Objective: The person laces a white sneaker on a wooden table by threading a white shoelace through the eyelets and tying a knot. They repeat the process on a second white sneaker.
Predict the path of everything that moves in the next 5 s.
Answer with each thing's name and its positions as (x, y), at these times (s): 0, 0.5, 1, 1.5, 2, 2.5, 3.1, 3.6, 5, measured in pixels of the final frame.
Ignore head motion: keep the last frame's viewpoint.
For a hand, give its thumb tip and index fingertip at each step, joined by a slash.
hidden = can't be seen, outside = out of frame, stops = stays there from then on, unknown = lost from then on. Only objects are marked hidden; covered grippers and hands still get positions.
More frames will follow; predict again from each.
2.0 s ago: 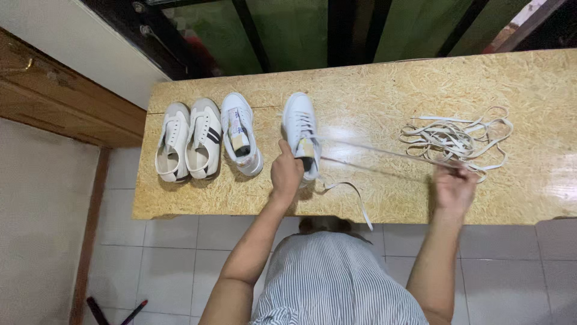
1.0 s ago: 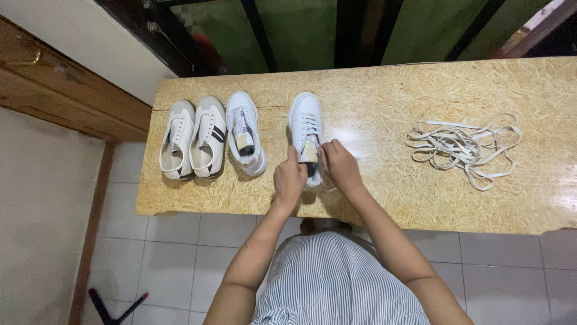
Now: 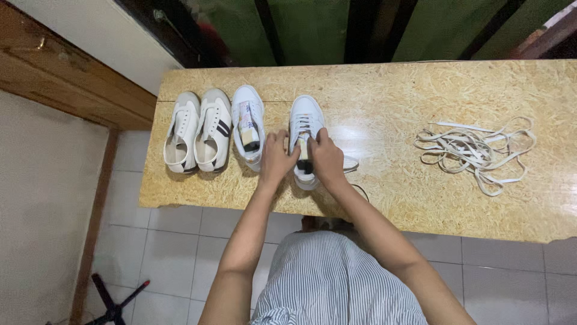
white shoelace: (305, 131) (301, 132) (300, 132) (305, 130) (305, 129) (306, 131) (306, 133) (310, 140) (315, 188)
left hand: (297, 147)/(287, 137) (290, 139)/(290, 135) (292, 139)/(292, 135) (297, 138)/(299, 136) (298, 132)/(298, 129) (299, 137)/(299, 132) (297, 142)/(293, 134) (300, 145)/(303, 135) (302, 193)/(299, 193)
right hand: (312, 148)/(312, 140) (309, 147)/(310, 143) (302, 140)/(305, 138) (315, 143)/(315, 138) (314, 137)/(315, 136) (316, 141)/(317, 139) (313, 154)/(318, 149) (329, 171)/(327, 182) (399, 232)/(390, 241)

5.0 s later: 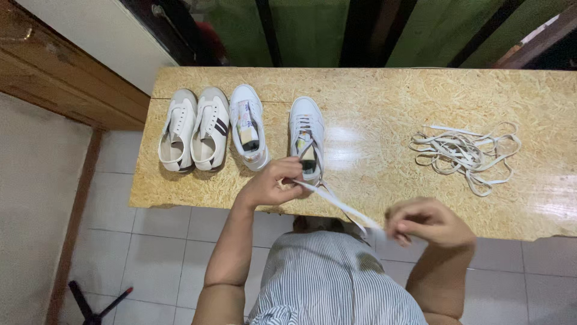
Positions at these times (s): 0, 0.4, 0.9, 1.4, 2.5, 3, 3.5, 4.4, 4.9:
white shoelace: (317, 185) (310, 179) (314, 157) (321, 144) (310, 131) stops
left hand: (303, 190)/(300, 190) (315, 171)/(312, 171) (311, 134)/(307, 125) (303, 144)/(290, 127) (306, 150)/(296, 142) (305, 145)/(300, 149) (306, 142)/(303, 139) (305, 140)/(302, 133) (299, 135)/(302, 129)
right hand: (401, 228)/(391, 237) (332, 205)/(326, 178) (341, 184)/(327, 176) (398, 119)/(391, 117) (318, 134)/(315, 129) (318, 138)/(319, 134) (317, 137)/(319, 135) (315, 132)/(313, 130) (311, 133)/(311, 129)

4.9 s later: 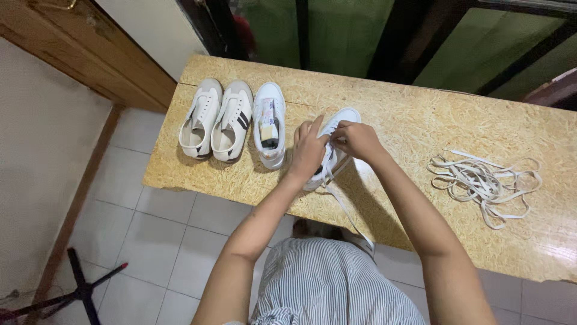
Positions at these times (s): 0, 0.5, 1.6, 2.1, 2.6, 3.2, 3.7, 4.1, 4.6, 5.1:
white sneaker: (330, 148) (329, 151) (332, 151) (330, 152) (328, 152) (332, 156) (331, 163) (335, 159) (346, 153) (354, 152)
white shoelace: (331, 143) (331, 151) (332, 154) (331, 153) (333, 137) (330, 146) (328, 154) (335, 150) (355, 164) (363, 151)
left hand: (322, 145)/(326, 140) (325, 143)/(322, 141) (328, 142)/(328, 139) (327, 145)/(330, 143) (326, 148)/(326, 137) (268, 123)/(273, 117) (309, 159)/(298, 143) (327, 155)/(326, 157) (312, 194)/(308, 199) (364, 173)/(358, 160)
right hand: (334, 145)/(334, 140) (334, 150)/(335, 142) (333, 144)/(334, 140) (332, 144)/(333, 141) (330, 147)/(333, 142) (345, 160)/(349, 159) (339, 165)/(353, 155) (347, 178)/(349, 166) (353, 184)/(358, 170) (353, 185)/(358, 170)

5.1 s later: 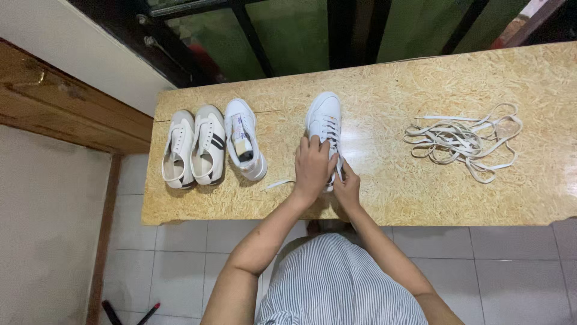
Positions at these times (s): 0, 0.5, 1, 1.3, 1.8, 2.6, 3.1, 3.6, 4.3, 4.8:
white shoelace: (330, 136) (330, 137) (325, 145) (320, 146) (315, 143) (308, 148) (321, 138) stops
left hand: (336, 157)/(328, 146) (333, 158)/(325, 151) (304, 168)/(305, 169) (302, 164)/(304, 165) (281, 158)/(287, 171) (271, 151)/(282, 155) (298, 143)/(300, 136) (307, 145)/(306, 144) (306, 148)/(309, 145) (306, 142)/(310, 141)
right hand: (336, 171)/(338, 156) (333, 169)/(337, 155) (332, 170)/(338, 152) (331, 170)/(338, 152) (333, 165)/(339, 150) (290, 198)/(285, 179) (379, 134)/(381, 125) (318, 137)/(322, 138) (314, 140)/(319, 140) (314, 144)/(318, 143)

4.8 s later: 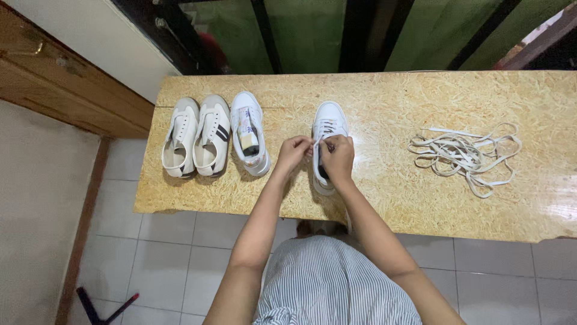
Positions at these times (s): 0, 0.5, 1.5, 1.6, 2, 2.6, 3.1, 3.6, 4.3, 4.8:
white sneaker: (328, 146) (328, 147) (338, 142) (341, 142) (339, 143) (337, 143) (333, 144) stops
white shoelace: (326, 135) (330, 138) (333, 140) (339, 138) (338, 135) (338, 132) (334, 134) (338, 143) (346, 148) (344, 163)
left hand: (311, 142)/(315, 141) (314, 143)/(314, 140) (172, 139)/(178, 137) (216, 142)/(218, 135) (329, 142)/(325, 136) (316, 146)/(324, 139) (331, 165)/(323, 145) (320, 159)/(317, 141) (356, 159)/(363, 146) (328, 146)/(332, 143)
right hand: (321, 144)/(325, 144) (328, 159)/(343, 151) (351, 168)/(352, 157) (350, 168)/(352, 155) (346, 168)/(351, 155) (343, 168)/(349, 153) (343, 166)/(345, 154) (370, 162)/(370, 159) (386, 171)/(380, 161) (372, 170)/(368, 165)

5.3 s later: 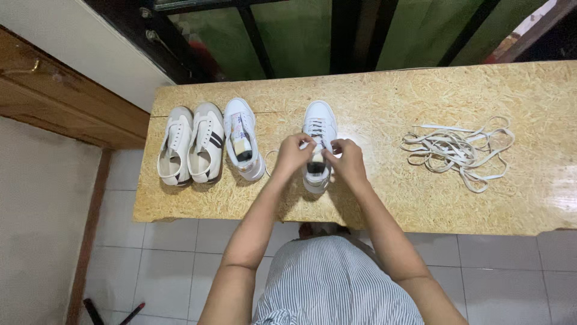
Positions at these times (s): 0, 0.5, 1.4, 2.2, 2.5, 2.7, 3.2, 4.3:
white shoelace: (318, 138) (329, 134) (329, 139) (333, 137) (335, 140) (334, 141) (326, 137) (330, 140)
left hand: (314, 143)/(312, 142) (333, 140)/(331, 142) (328, 147)/(318, 133) (313, 161)/(310, 156) (311, 158)/(306, 153) (312, 159)/(307, 153) (308, 159)/(303, 157) (289, 148)/(285, 141)
right hand: (323, 153)/(333, 144) (344, 144)/(340, 143) (364, 138)/(357, 137) (345, 151)/(344, 147) (357, 153)/(355, 156) (352, 157)/(352, 155) (366, 156)/(361, 165) (390, 163)/(397, 155)

